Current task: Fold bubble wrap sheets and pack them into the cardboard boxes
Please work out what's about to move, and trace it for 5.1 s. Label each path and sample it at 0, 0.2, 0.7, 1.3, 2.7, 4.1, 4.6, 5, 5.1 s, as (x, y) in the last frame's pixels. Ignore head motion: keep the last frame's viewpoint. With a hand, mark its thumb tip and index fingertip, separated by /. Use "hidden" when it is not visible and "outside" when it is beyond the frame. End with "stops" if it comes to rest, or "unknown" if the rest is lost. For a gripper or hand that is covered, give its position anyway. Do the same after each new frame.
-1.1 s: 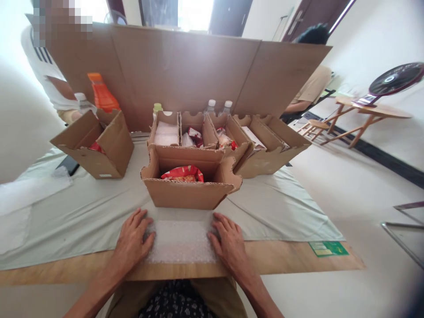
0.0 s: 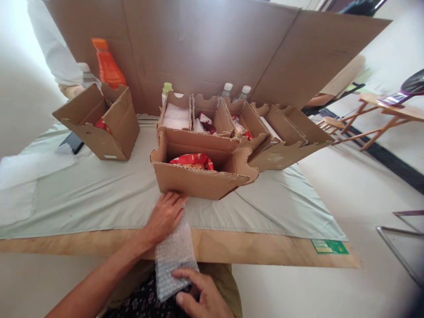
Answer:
bubble wrap sheet: (175, 252) (170, 252) (159, 232) (154, 227) (150, 239) (220, 163) (222, 164) stops
left hand: (180, 205)/(187, 198) (159, 235)/(175, 222) (153, 263)/(160, 264) (150, 242)/(149, 225) (148, 243)/(155, 230) unknown
right hand: (181, 299)/(175, 274) outside/(171, 280) (181, 273)/(179, 239) (178, 247)/(173, 234) (165, 250)/(160, 248) (226, 161)/(228, 162) (218, 168)/(216, 169) (290, 159)/(286, 157) (263, 185)/(263, 176)

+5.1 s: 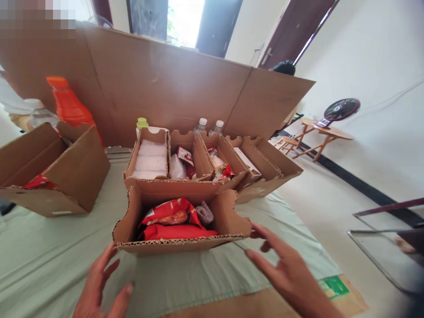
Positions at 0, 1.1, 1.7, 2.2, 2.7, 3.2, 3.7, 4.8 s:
cardboard box with red snack bags: (182, 221) (96, 270) (102, 220) (100, 184) (107, 173) (101, 172) stops
cardboard box with red and white snack packets: (53, 173) (53, 173) (53, 173) (53, 173) (53, 173) (34, 188) (58, 262) (188, 209)
right hand: (251, 242)/(248, 224) outside/(148, 288) outside/(93, 288) (115, 283)/(108, 255) (118, 280)/(110, 263) (123, 272)/(111, 266) (135, 270)/(129, 253) (196, 255)/(204, 231)

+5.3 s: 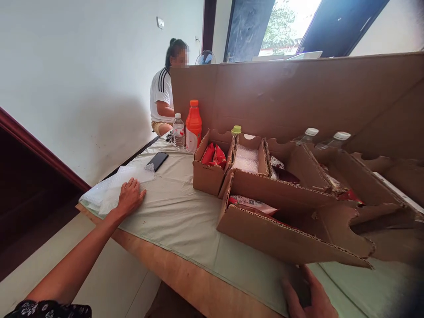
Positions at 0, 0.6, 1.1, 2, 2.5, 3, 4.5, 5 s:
bubble wrap sheet: (119, 190) (116, 191) (176, 236) (256, 290) hidden hidden (202, 276) (200, 269)
bubble wrap sheet: hidden hidden (141, 204) (131, 206) (122, 180) (130, 197) (126, 199) (126, 199)
left hand: (144, 192)/(142, 186) (143, 189)/(141, 182) (192, 295)/(202, 271) (162, 209)/(161, 201) (124, 179)/(128, 175) (148, 201)/(147, 193) (202, 210)/(206, 202) outside
right hand: (287, 277)/(295, 259) (289, 279)/(296, 263) (267, 305)/(251, 277) outside/(324, 313) unknown

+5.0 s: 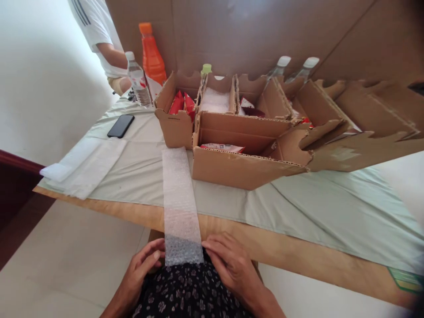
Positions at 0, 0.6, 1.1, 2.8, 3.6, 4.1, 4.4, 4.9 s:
bubble wrap sheet: (180, 208) (176, 206) (185, 221) (161, 196) (166, 194) (171, 191) (169, 189) (168, 188)
left hand: (159, 251)/(163, 245) (172, 249)/(170, 255) (160, 240)/(169, 253) (138, 238)/(138, 219) (155, 228)/(154, 211) (164, 217)/(167, 207) (161, 220)/(164, 209) (160, 212)/(163, 201)
right hand: (212, 248)/(202, 248) (174, 260)/(171, 245) (213, 234)/(209, 233) (172, 236)/(169, 227) (176, 233)/(170, 224) (185, 221)/(180, 216) (181, 217)/(172, 213) (184, 211)/(175, 205)

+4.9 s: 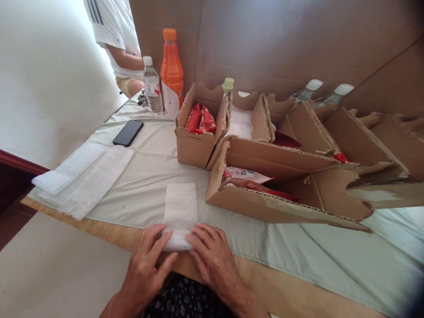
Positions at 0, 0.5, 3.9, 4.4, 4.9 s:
cardboard box with red and white snack packets: (278, 187) (278, 187) (284, 231) (184, 213) (154, 146)
bubble wrap sheet: (180, 219) (178, 220) (170, 126) stops
left hand: (169, 248)/(173, 234) (169, 238)/(172, 225) (214, 245)/(207, 222) (143, 208)/(141, 183) (123, 141)/(147, 140)
right hand: (197, 249)/(187, 240) (195, 240)/(186, 230) (348, 278)/(357, 233) unknown

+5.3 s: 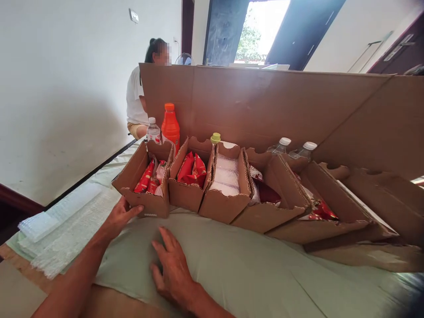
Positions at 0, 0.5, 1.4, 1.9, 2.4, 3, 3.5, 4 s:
cardboard box with red and white snack packets: (147, 181) (154, 168) (155, 170) (150, 169) (172, 150) stops
left hand: (143, 203)/(141, 192) (153, 185)/(151, 175) (144, 177)/(148, 168) (141, 175)/(143, 174) unknown
right hand: (153, 272)/(149, 245) (155, 267)/(150, 252) (162, 287)/(157, 282) outside/(265, 310) outside/(259, 310) outside unknown

